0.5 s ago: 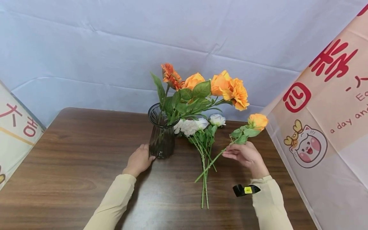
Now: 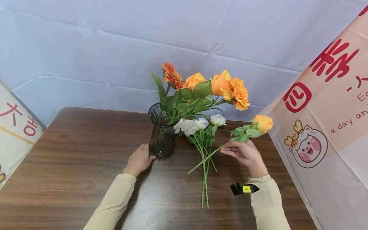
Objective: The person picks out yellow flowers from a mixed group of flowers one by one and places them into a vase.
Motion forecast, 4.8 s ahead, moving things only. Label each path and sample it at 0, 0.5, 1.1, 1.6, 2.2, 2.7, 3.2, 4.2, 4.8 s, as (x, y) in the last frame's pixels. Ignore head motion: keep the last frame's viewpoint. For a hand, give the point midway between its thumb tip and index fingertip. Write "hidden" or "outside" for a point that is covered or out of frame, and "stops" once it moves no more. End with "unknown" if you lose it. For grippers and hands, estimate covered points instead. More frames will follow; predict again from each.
yellow-orange rose with stem: (246, 133) (247, 129) (248, 119) (250, 116) (250, 113) (249, 113) (250, 111) (252, 103) (251, 98)
right hand: (231, 142) (231, 138) (232, 127) (233, 119) (233, 114) (229, 113) (227, 107) (223, 102) (219, 100)

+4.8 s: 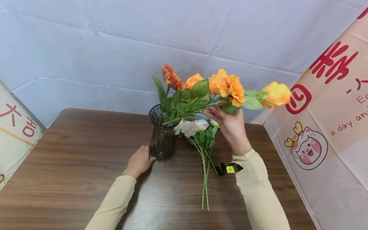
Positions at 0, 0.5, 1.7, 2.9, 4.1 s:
yellow-orange rose with stem: (250, 100) (249, 96) (242, 92) (230, 93) (227, 99)
right hand: (218, 101) (216, 99) (207, 102) (192, 111) (187, 119)

